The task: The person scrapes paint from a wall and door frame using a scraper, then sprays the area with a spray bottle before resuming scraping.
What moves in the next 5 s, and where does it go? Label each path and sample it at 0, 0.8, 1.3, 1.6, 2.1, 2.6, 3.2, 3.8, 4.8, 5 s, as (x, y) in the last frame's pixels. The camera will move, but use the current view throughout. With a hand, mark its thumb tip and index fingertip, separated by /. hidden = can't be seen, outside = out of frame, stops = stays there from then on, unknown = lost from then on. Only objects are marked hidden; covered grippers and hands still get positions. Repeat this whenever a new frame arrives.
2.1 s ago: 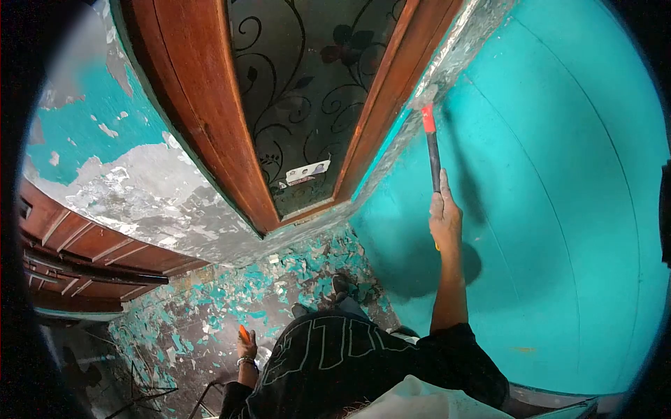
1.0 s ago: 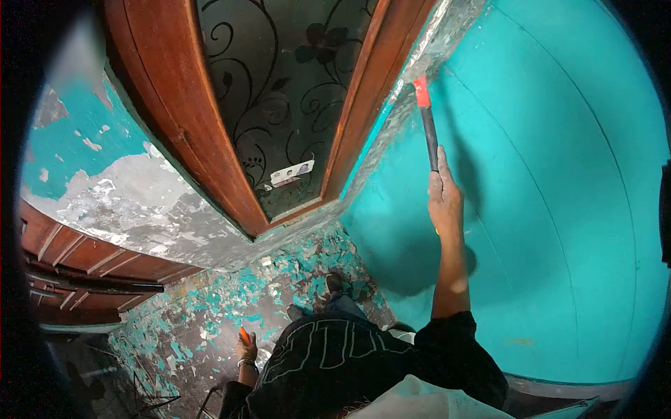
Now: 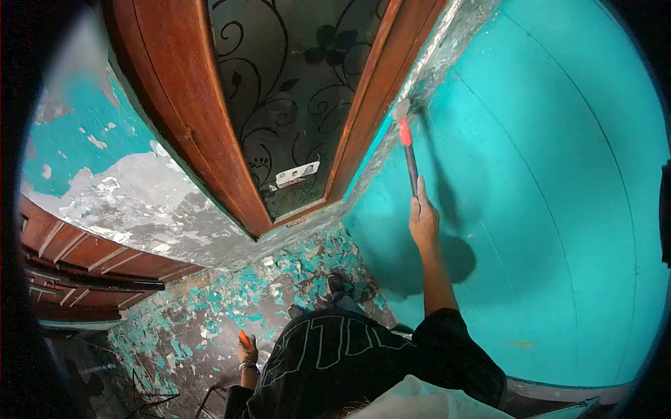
long scraper with yellow grip and red neck: (412, 171) (417, 181) (394, 214) (399, 179) (392, 150) (397, 140) (405, 137) (448, 87) (440, 185) (448, 173)
small orange-handled tool: (244, 339) (246, 335) (241, 332) (240, 331) (244, 335) (253, 325) (253, 322) (258, 325) (256, 334) (253, 340)
left hand: (252, 335)/(243, 336) (255, 334)/(246, 333) (253, 330)/(243, 330) (249, 328)/(239, 329) (248, 334)/(244, 337) (263, 322)/(254, 324) (263, 319)/(255, 324) (263, 323)/(254, 322) (265, 332)/(254, 333) (260, 336)/(248, 337)
right hand: (416, 196)/(424, 174) (418, 205)/(421, 186) (396, 229)/(392, 221) (396, 197)/(392, 190) (391, 169)/(389, 166) (391, 162)/(394, 159) (412, 159)/(406, 162) (440, 115)/(433, 114) (445, 183)/(435, 164) (434, 176)/(432, 162)

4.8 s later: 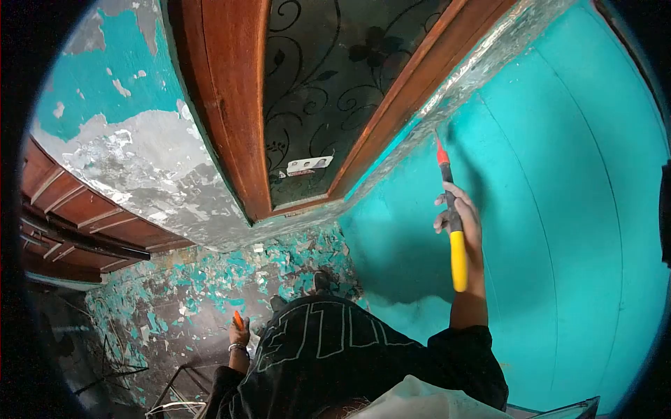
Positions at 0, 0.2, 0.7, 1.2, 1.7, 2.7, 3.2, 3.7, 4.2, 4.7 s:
long scraper with yellow grip and red neck: (451, 199) (460, 189) (489, 121) (478, 91) (462, 86) (453, 99) (451, 84) (440, 80) (450, 73) (444, 78)
small orange-handled tool: (238, 319) (234, 324) (246, 327) (256, 336) (257, 334) (262, 335) (264, 334) (270, 333) (280, 330) (281, 333)
left hand: (247, 318)/(235, 317) (242, 322)/(230, 320) (255, 325)/(242, 323) (263, 333)/(252, 332) (265, 331)/(252, 331) (268, 331)/(255, 332) (272, 330)/(258, 331) (278, 329)/(263, 332) (289, 324)/(274, 326) (287, 327)/(276, 330)
right hand: (456, 198)/(448, 179) (447, 190)/(447, 176) (474, 106)/(470, 122) (463, 78)/(462, 93) (441, 77)/(442, 93) (437, 90)/(441, 101) (435, 71)/(437, 84) (428, 77)/(430, 81) (431, 71)/(434, 73) (430, 77)/(433, 79)

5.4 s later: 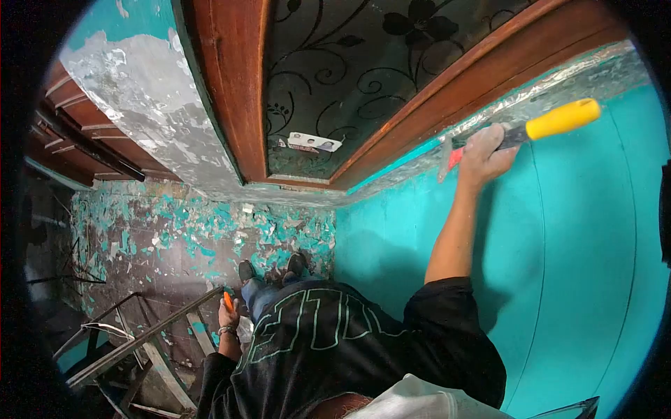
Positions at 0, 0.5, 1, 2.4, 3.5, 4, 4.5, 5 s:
long scraper with yellow grip and red neck: (507, 137) (474, 141) (395, 165) (495, 172) (480, 101) (472, 106) (441, 121) (459, 119)
small orange-handled tool: (229, 302) (225, 292) (214, 295) (228, 295) (236, 309) (238, 327) (252, 326) (251, 324)
left hand: (235, 298)/(223, 296) (234, 290)/(223, 288) (222, 291)/(215, 288) (236, 292)/(226, 289) (243, 306)/(232, 305) (243, 323)/(232, 322) (256, 321)/(249, 322) (256, 319)/(248, 319)
right hand: (494, 124)/(493, 124) (448, 129)/(450, 131) (395, 140)/(411, 151) (472, 151)/(468, 162) (450, 92)/(452, 106) (444, 99)/(443, 113) (427, 113)/(425, 122) (432, 113)/(430, 125)

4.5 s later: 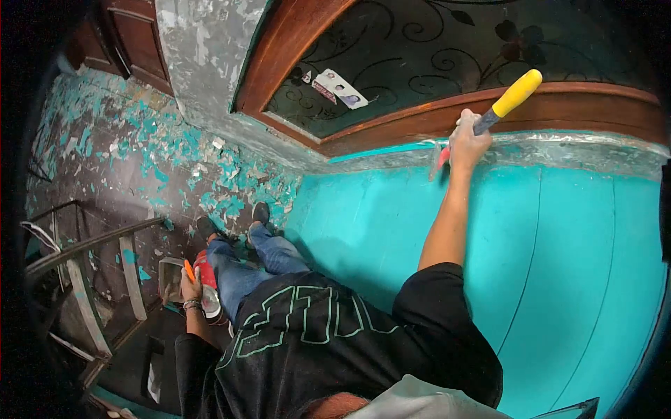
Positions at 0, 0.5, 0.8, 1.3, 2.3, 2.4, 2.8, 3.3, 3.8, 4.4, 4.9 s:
long scraper with yellow grip and red neck: (482, 125) (500, 130) (497, 134) (480, 129) (452, 131) (472, 133) (455, 132) (442, 134) (490, 162) (472, 149) (430, 148)
small orange-handled tool: (189, 271) (190, 269) (189, 261) (183, 258) (190, 262) (188, 263) (190, 265) (190, 266) (194, 260) stops
left hand: (195, 267)/(186, 265) (196, 264)/(187, 262) (197, 258)/(184, 255) (191, 255)/(178, 252) (198, 258)/(189, 256) (197, 259)/(183, 256) (197, 261)/(187, 258) (197, 264)/(185, 260) (204, 258)/(190, 254) stops
right hand: (473, 112)/(468, 119) (478, 115)/(473, 124) (475, 117)/(469, 124) (466, 114)/(461, 125) (440, 118)/(435, 126) (449, 118)/(444, 128) (437, 119)/(432, 127) (421, 124)/(416, 129) (473, 140)/(470, 152) (455, 133)/(457, 143) (416, 136)/(417, 146)

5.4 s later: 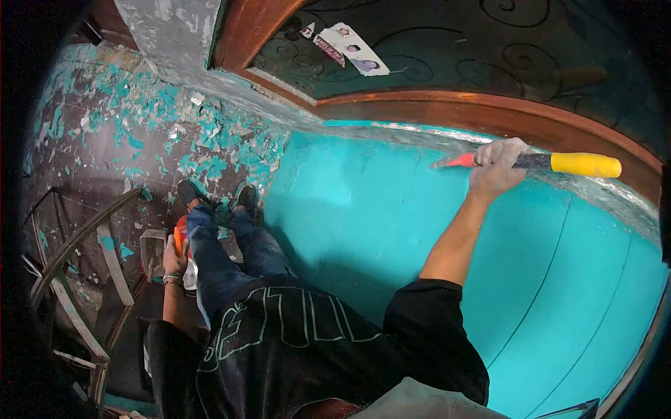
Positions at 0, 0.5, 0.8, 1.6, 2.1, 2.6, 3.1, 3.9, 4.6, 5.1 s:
long scraper with yellow grip and red neck: (522, 161) (523, 155) (517, 148) (505, 133) (488, 131) (458, 130) (471, 136) (402, 120) (509, 214) (576, 173)
left hand: (184, 238)/(175, 235) (186, 238)/(174, 231) (187, 238)/(176, 231) (186, 238)/(175, 231) (183, 240)/(174, 235) (182, 242)/(172, 238) (182, 244)/(172, 240) (180, 243)/(171, 241) (177, 234)/(164, 227) (178, 232)/(162, 223)
right hand: (516, 143)/(507, 156) (512, 127)/(507, 145) (502, 123)/(497, 138) (490, 109)/(486, 126) (473, 108)/(470, 126) (439, 108)/(438, 122) (452, 113)/(447, 128) (386, 107)/(387, 121) (500, 187)/(492, 192) (572, 143)/(562, 156)

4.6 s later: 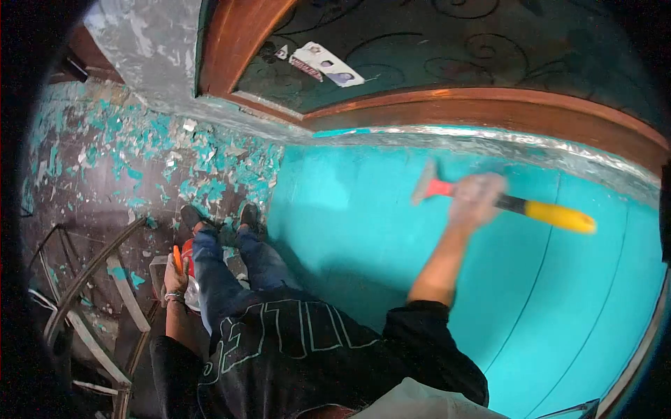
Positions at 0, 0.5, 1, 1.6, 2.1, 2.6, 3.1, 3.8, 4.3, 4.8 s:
long scraper with yellow grip and red neck: (498, 201) (557, 151) (556, 141) (512, 198) (538, 185) (517, 169) (525, 139) (547, 158) (427, 178) (393, 189)
small orange-handled tool: (177, 259) (178, 258) (180, 261) (176, 265) (179, 263) (179, 261) (179, 261) (178, 260) (180, 257) (149, 273)
left hand: (185, 257)/(172, 252) (186, 256)/(170, 249) (187, 260)/(174, 254) (184, 262)/(169, 257) (188, 260)/(172, 255) (188, 259)/(173, 254) (188, 259)/(172, 253) (186, 259)/(170, 254) (187, 255)/(172, 250) (157, 269)/(141, 263)
right hand: (485, 176)/(479, 182) (550, 122)/(541, 136) (544, 109)/(534, 124) (513, 166)/(499, 176) (525, 159)/(520, 170) (497, 143)/(493, 154) (524, 114)/(517, 128) (555, 132)/(547, 143) (413, 141)/(423, 138) (411, 173)/(418, 151)

